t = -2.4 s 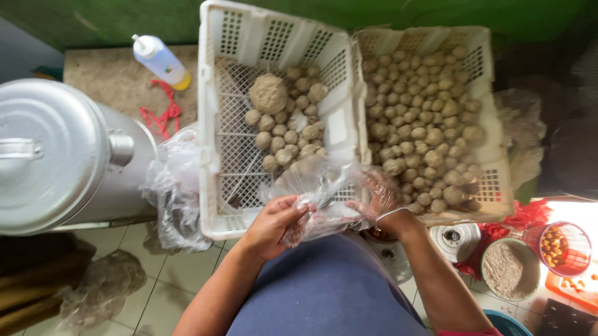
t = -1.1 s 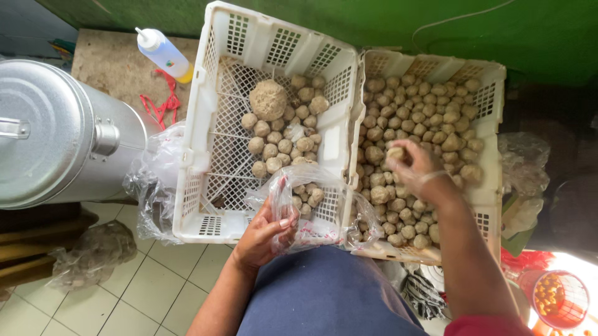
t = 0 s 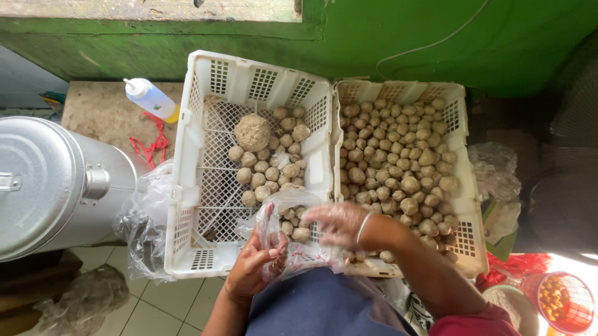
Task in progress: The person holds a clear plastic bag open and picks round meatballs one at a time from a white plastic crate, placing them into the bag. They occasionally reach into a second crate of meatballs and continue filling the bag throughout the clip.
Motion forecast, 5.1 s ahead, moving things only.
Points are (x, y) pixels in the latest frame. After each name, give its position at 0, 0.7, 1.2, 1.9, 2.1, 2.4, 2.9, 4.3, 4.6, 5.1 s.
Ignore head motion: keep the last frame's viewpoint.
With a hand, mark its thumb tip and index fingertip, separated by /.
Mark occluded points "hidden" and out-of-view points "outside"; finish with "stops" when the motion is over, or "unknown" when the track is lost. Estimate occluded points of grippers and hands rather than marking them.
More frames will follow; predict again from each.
right hand: (324, 240)/(307, 220) (386, 161)/(379, 150) (310, 229)/(306, 214) (332, 221)/(329, 209) (322, 210)/(317, 198) (352, 165)/(347, 159) (316, 252)/(303, 236) (318, 220)/(308, 210) (369, 146)/(358, 134) (311, 247)/(303, 230)

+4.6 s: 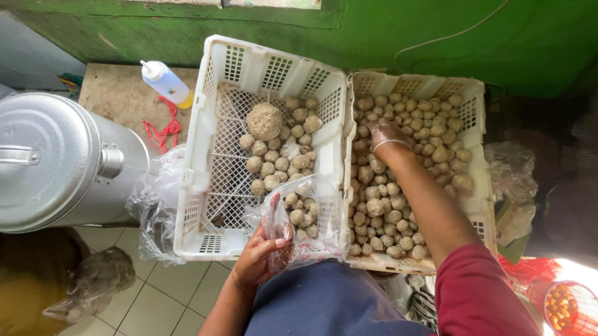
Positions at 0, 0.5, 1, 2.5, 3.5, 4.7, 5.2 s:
small round meatball: hidden hidden hidden hidden hidden (397, 188) (384, 178)
right hand: (381, 142)/(371, 129) (318, 238)/(311, 221) (358, 154)/(351, 147) (304, 232)/(303, 211) (376, 172)/(368, 158) (393, 193)/(394, 184) (384, 184)/(384, 170)

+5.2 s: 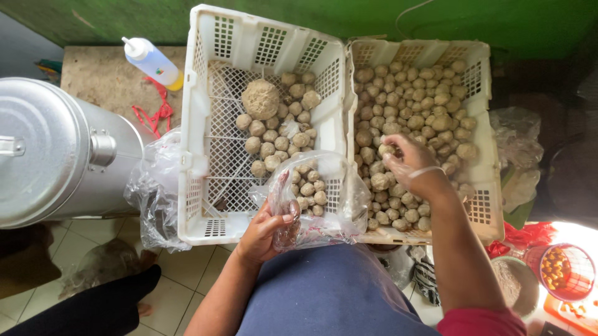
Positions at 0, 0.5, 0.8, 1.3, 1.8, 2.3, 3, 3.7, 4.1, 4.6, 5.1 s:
clear plastic bag: (313, 201) (301, 204) (304, 204) (294, 207) (303, 206) stops
left hand: (290, 220)/(286, 175) (284, 220)/(281, 176) (285, 224)/(279, 179) (279, 228)/(275, 182) (283, 228)/(278, 181) (283, 229)/(272, 180) (279, 230)/(272, 180) (278, 227)/(269, 181) (279, 229)/(269, 183) (274, 231)/(264, 183) (272, 229)/(262, 181)
right hand: (387, 156)/(387, 143) (372, 177)/(368, 170) (397, 172)/(386, 157) (297, 215)/(286, 191) (410, 153)/(397, 140) (291, 215)/(284, 195) (362, 171)/(353, 161) (406, 164)/(399, 159) (307, 212)/(296, 202) (410, 162)/(434, 137) (399, 130)/(405, 109)

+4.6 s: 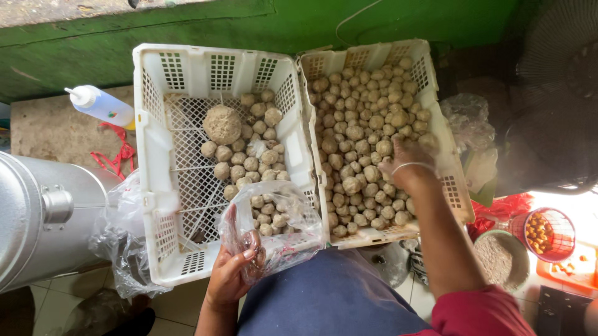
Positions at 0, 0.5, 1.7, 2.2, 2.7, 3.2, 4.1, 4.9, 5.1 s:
clear plastic bag: (273, 227) (274, 225) (271, 228) (264, 223) (282, 219) (290, 214) (278, 213) (288, 212) (279, 217)
left hand: (250, 253)/(235, 206) (249, 252)/(233, 205) (248, 257)/(229, 211) (256, 247)/(238, 200) (264, 249)/(252, 202) (262, 240)/(263, 204) (262, 238)/(261, 201) (255, 236)/(259, 204) (251, 234)/(258, 205)
right hand: (376, 160)/(394, 133) (360, 131)/(362, 110) (382, 168)/(376, 150) (284, 223)/(275, 223) (332, 215)/(330, 186) (405, 164)/(398, 162) (288, 229)/(278, 206) (357, 175)/(351, 168) (334, 179)/(324, 167)

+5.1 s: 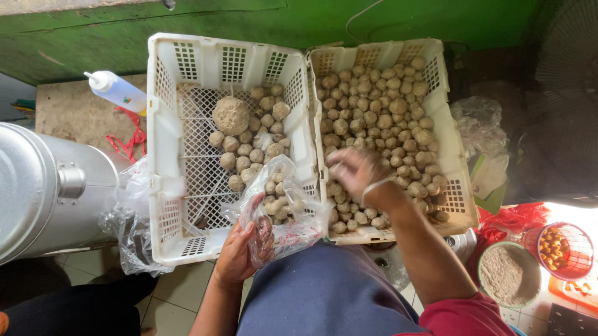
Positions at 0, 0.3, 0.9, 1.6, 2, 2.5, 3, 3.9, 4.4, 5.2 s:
clear plastic bag: (280, 210) (280, 208) (266, 215) (293, 206) (285, 205) (289, 205) (281, 209) (271, 208) (292, 202) (284, 202)
left hand: (252, 224)/(262, 196) (249, 222)/(262, 195) (231, 218)/(243, 193) (251, 208)/(273, 194) (250, 209)/(270, 192) (249, 209)/(268, 191) (245, 210)/(264, 190) (235, 207)/(252, 187) (244, 202)/(266, 191) (240, 204)/(261, 187)
right hand: (338, 176)/(329, 164) (381, 166)/(361, 156) (277, 212)/(261, 184) (400, 168)/(385, 156) (338, 205)/(329, 188) (394, 169)/(381, 162) (297, 210)/(288, 191) (278, 215)/(260, 188) (354, 181)/(351, 175) (285, 214)/(279, 192)

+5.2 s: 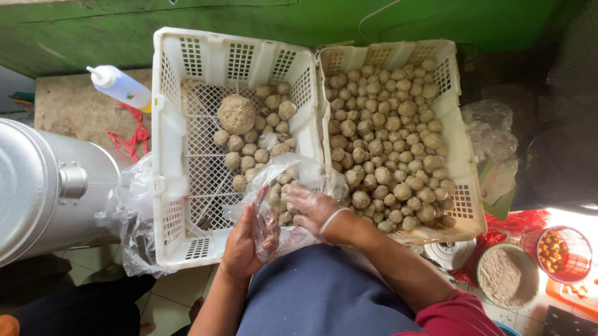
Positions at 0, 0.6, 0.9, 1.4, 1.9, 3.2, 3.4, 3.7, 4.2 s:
clear plastic bag: (290, 203) (291, 204) (282, 206) (288, 206) (277, 211) (276, 205) (273, 209) (277, 206) (284, 210)
left hand: (245, 205)/(266, 188) (243, 206)/(263, 189) (244, 207)/(265, 189) (244, 205)/(264, 188) (243, 209)/(262, 190) (240, 200)/(256, 186) (235, 203)/(252, 186) (239, 205)/(256, 189) (220, 202)/(247, 193)
right hand: (290, 216)/(284, 193) (366, 156)/(363, 149) (304, 223)/(297, 203) (336, 158)/(336, 153) (288, 218)/(282, 205) (286, 194)/(278, 181) (283, 184)/(287, 185) (301, 200)/(303, 180) (311, 232)/(303, 189)

